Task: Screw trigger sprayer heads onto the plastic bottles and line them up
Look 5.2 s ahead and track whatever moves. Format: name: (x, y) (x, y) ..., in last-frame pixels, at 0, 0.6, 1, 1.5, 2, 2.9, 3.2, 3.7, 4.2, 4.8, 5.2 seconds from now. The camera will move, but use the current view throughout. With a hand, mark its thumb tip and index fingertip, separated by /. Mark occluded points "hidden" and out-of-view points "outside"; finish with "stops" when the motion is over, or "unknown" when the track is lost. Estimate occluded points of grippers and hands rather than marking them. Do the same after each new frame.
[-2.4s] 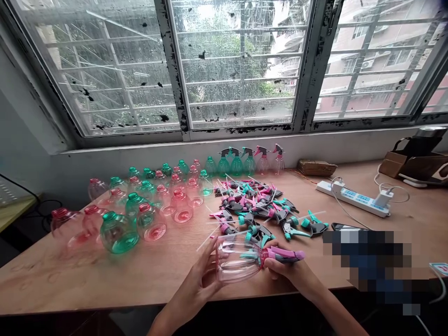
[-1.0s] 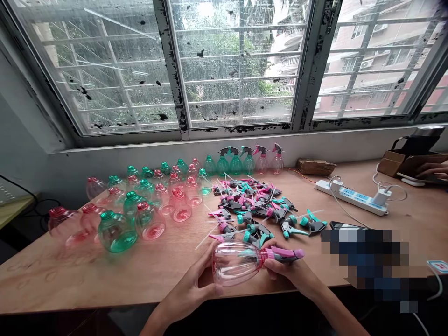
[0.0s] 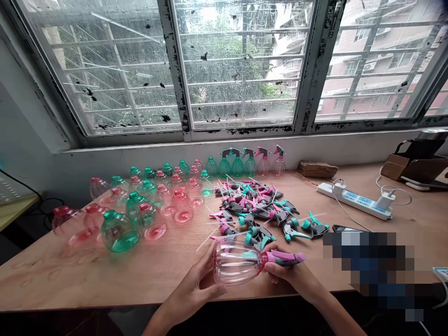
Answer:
clear pink plastic bottle: (238, 264) (238, 265) (238, 265) (241, 271) (241, 270) (238, 266) (238, 266) (238, 267) (238, 282) (233, 286) (235, 298)
pink and grey trigger sprayer: (283, 258) (282, 257) (282, 257) (287, 259) (286, 258) (283, 262) (284, 261) (285, 261) (292, 272) (304, 298) (292, 282)
left hand: (223, 288)/(218, 239) (224, 290)/(218, 239) (224, 289)/(218, 240) (225, 298)/(219, 245) (226, 294)/(220, 244) (224, 289)/(218, 240) (220, 289)/(214, 240) (223, 292)/(217, 240) (216, 314)/(213, 246) (206, 301)/(205, 243) (218, 281)/(229, 259)
right hand: (264, 264)/(265, 260) (263, 263)/(265, 258) (263, 262)/(265, 258) (267, 267)/(268, 263) (265, 263)/(268, 263) (263, 264)/(264, 259) (263, 266)/(265, 261) (265, 266)/(266, 263) (269, 280)/(269, 275) (266, 302)/(266, 279) (273, 286)/(269, 292)

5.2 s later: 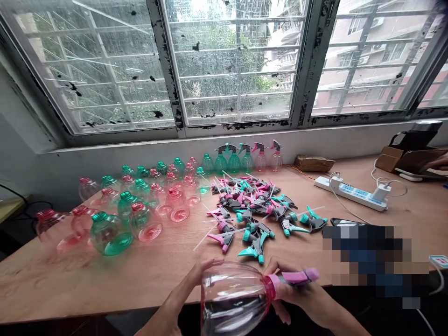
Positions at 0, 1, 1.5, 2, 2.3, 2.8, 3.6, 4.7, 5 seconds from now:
clear pink plastic bottle: (234, 299) (283, 165) (280, 166) (284, 167) stops
pink and grey trigger sprayer: (293, 280) (291, 150) (283, 149) stops
clear pink plastic bottle: (177, 204) (177, 204) (177, 204) (177, 204) (177, 204) (191, 212) (195, 264) (202, 271) (201, 266)
pink and grey trigger sprayer: (277, 214) (277, 214) (277, 214) (277, 214) (277, 214) (291, 203) (294, 271) (298, 255) (293, 259)
left hand: (216, 283)/(227, 258) (182, 268)/(195, 265) unknown
right hand: (273, 285)/(269, 291) (285, 152)/(298, 161) (278, 150)/(292, 158) (285, 147)/(307, 142) (271, 194)/(279, 198) (285, 207)/(283, 202) (282, 265)/(278, 255) (289, 249)/(282, 242) (286, 251)/(279, 246)

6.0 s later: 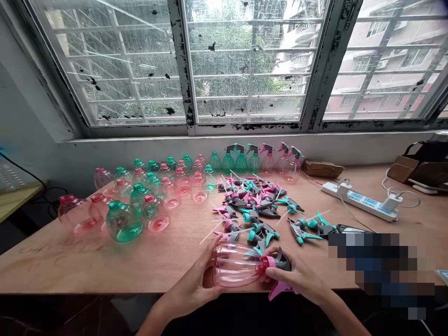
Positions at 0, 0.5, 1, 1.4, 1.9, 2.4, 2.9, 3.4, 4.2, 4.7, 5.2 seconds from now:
left hand: (225, 288)/(223, 236) (229, 291)/(227, 237) (229, 296)/(223, 237) (226, 286)/(222, 236) (229, 290)/(221, 236) (230, 294)/(221, 233) (227, 282)/(220, 231) (226, 282)/(219, 233) (228, 286)/(221, 232) (224, 276)/(220, 233) (224, 279)/(219, 233)

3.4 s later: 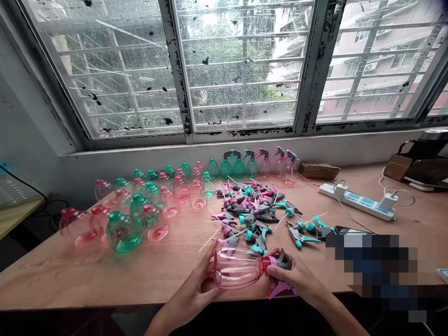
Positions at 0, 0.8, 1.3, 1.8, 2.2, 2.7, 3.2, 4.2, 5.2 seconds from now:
left hand: (224, 290)/(217, 240) (226, 294)/(219, 239) (222, 284)/(218, 240) (223, 287)/(218, 241) (227, 293)/(221, 241) (226, 294)/(221, 242) (220, 291)/(218, 245) (226, 299)/(222, 244) (226, 295)/(221, 242)

